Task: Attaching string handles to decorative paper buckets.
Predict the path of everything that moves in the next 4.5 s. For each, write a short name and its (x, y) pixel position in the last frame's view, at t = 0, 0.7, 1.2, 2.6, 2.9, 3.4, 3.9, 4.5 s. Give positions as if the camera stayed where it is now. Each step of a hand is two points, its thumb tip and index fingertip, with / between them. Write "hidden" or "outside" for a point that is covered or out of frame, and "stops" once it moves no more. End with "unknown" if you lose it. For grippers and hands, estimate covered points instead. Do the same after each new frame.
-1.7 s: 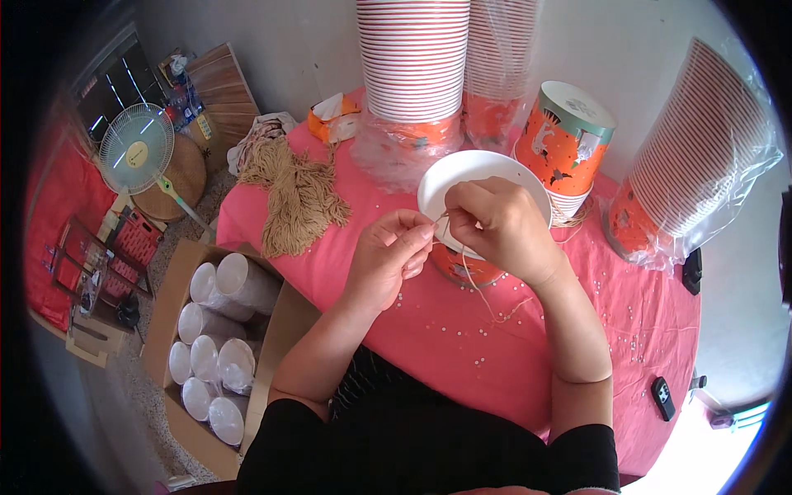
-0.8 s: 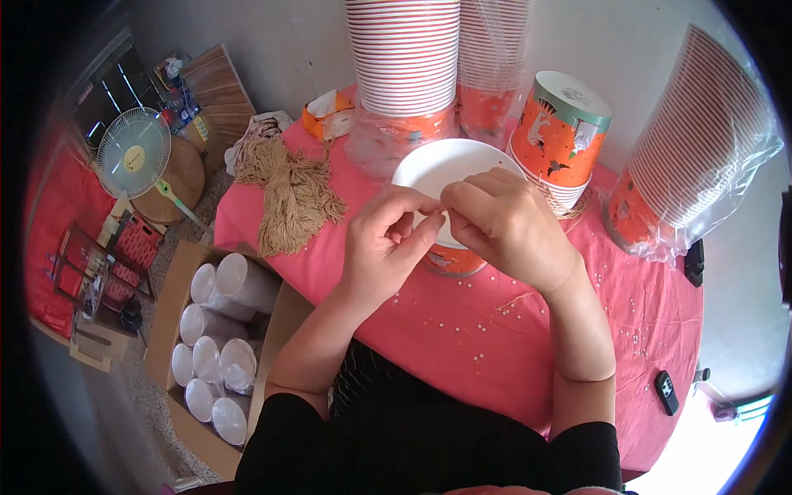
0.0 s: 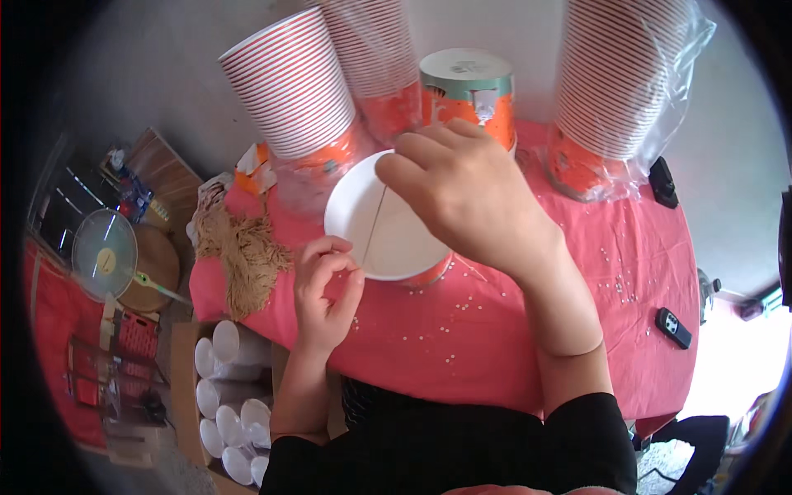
orange Halloween paper bucket: (390, 223) (416, 205) (411, 189) (376, 186) (376, 186) (376, 186) (389, 188) (385, 173)
tan twine string: (380, 204) (412, 161) (415, 146) (397, 199) (374, 244) (379, 232) (395, 195) (407, 172)
left hand: (359, 271)/(353, 266) (354, 201)/(356, 183) (417, 267)/(407, 239) (349, 271)/(351, 259) (364, 250)/(365, 245) (392, 258)/(389, 245) (396, 261)/(393, 247) (376, 269)/(380, 258)
right hand: (411, 185)/(412, 182) (448, 143)/(436, 135) (441, 142)/(431, 134) (430, 149)/(416, 135) (375, 246)/(351, 216) (420, 197)/(420, 190) (428, 227)/(429, 222) (419, 252)/(427, 248)

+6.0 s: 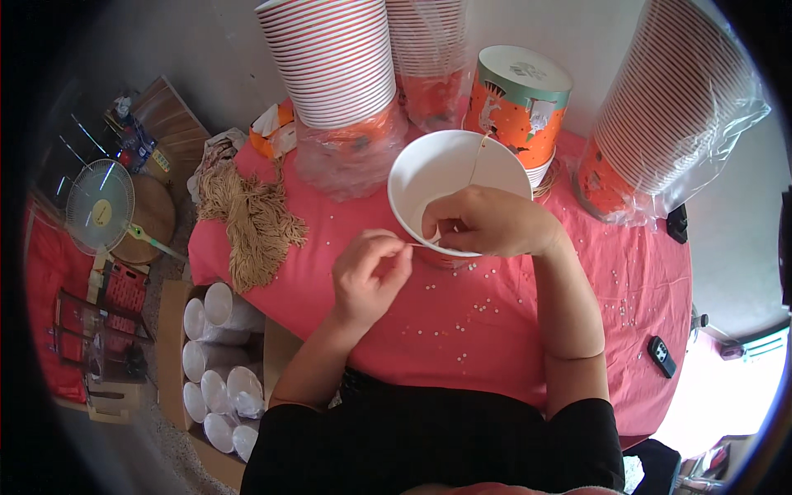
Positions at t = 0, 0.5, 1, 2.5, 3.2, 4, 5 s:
tan twine string: (473, 173) (435, 229) (428, 226) (439, 200) (424, 229) (415, 228) (408, 222)
left hand: (406, 248)/(399, 245) (392, 220)/(394, 192) (407, 224)/(414, 207) (407, 226)/(415, 217) (412, 236)/(418, 228) (410, 234)/(406, 229) (388, 222)/(389, 223)
right hand: (448, 241)/(441, 239) (452, 216)/(438, 206) (436, 218)/(431, 209) (462, 197)/(464, 192) (437, 219)/(436, 216) (423, 229)/(430, 233) (415, 230)/(410, 216)

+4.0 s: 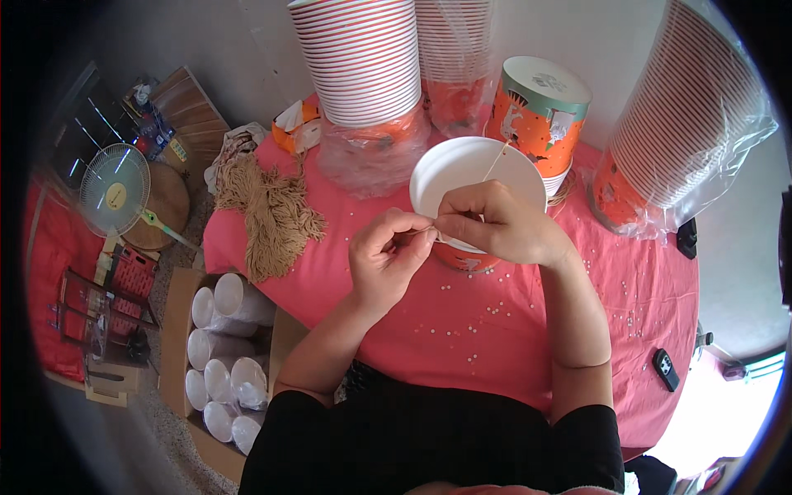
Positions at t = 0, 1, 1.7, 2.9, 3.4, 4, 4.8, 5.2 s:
orange Halloween paper bucket: (474, 202) (473, 203) (469, 202) (461, 199) (471, 198) (453, 191) (393, 207) (394, 194)
tan twine string: (436, 226) (429, 221) (445, 207) (439, 205) (483, 177) (506, 167) (376, 187) (388, 158)
left hand: (430, 232)/(426, 228) (410, 219)/(411, 221) (419, 229)/(423, 229) (426, 217)/(422, 213) (421, 227)/(423, 221) (406, 215)/(402, 200) (298, 229)/(308, 210) (246, 242)/(250, 229)
right hand: (444, 229)/(450, 233) (436, 228)/(432, 215) (462, 203)/(464, 194) (468, 212)/(462, 198) (530, 154)/(538, 149) (537, 164)/(547, 156) (463, 237)/(442, 196) (468, 232)/(452, 189)

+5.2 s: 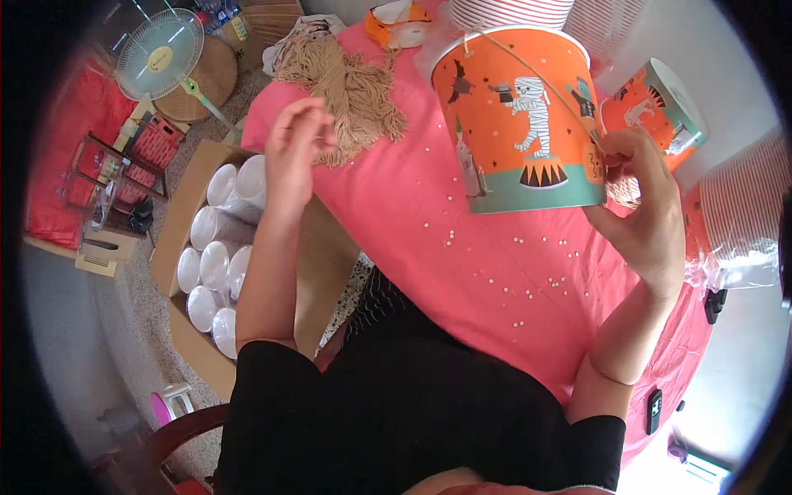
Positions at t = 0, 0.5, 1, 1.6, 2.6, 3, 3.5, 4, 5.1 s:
orange Halloween paper bucket: (520, 121) (614, 80) (748, 90) (684, 101) (664, 121) stops
tan twine string: (544, 82) (652, 47) hidden hidden hidden hidden hidden hidden hidden
orange Halloween paper bucket: hidden hidden hidden hidden hidden hidden outside outside (582, 158)
left hand: (314, 114)/(321, 101) (355, 145)/(352, 132) (352, 154)/(351, 143) (349, 153)/(348, 144) (469, 1)/outside outside unknown
right hand: (592, 195)/(604, 145) (650, 169)/(680, 130) unknown

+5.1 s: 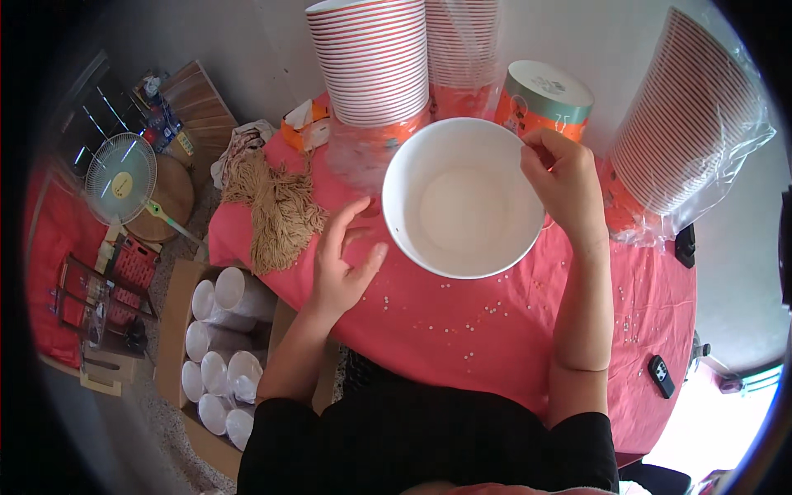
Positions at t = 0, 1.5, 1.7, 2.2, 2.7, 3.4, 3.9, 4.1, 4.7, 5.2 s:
orange Halloween paper bucket: (463, 198) (464, 220) (463, 214) (463, 213) (461, 213) (463, 214) (460, 216) (464, 217) (456, 219) (465, 217)
tan twine string: hidden hidden hidden hidden hidden hidden (335, 244) (406, 255) (418, 245) (422, 240)
left hand: (382, 247)/(365, 203) (440, 286)/(392, 193) (444, 279)/(392, 193) (326, 213)/(324, 206) (311, 210)/(312, 204) (316, 198)/(313, 195) (394, 276)/(395, 272) (403, 263)/(402, 258) (414, 249)/(408, 248) (418, 247)/(410, 247)
right hand: (528, 152)/(526, 151) (437, 241)/(449, 225) (414, 265)/(432, 255) (423, 262)/(431, 253) (423, 261)/(429, 252) (421, 260)/(427, 250) (434, 267)/(434, 245) (439, 269)/(437, 248) (441, 245)/(441, 245) (440, 240)/(433, 233)

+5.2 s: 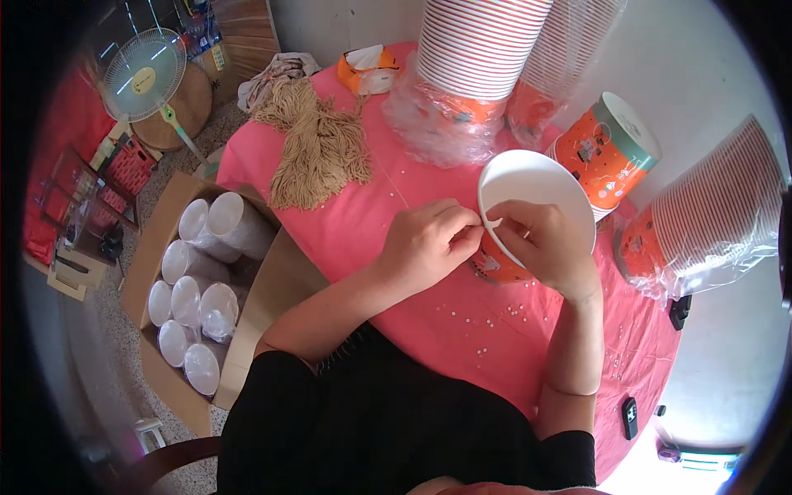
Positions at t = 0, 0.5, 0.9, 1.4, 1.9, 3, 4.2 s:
orange Halloween paper bucket: (533, 217) (534, 216) (532, 216) (531, 216) (550, 220) (564, 245) (564, 245)
tan twine string: (484, 224) (474, 226) (478, 229) (480, 227) (520, 214) (522, 295) (507, 293)
left hand: (475, 230)/(471, 228) (481, 236)/(473, 226) (472, 235)/(468, 229) (473, 234)/(469, 228) (453, 218)/(454, 206) (445, 294)/(470, 287) (451, 180)/(457, 180)
right hand: (503, 230)/(496, 221) (503, 228)/(500, 226) (509, 228)/(503, 218) (501, 223)/(495, 210) (597, 200)/(595, 196) (652, 318)/(639, 283) (498, 268)/(500, 262)

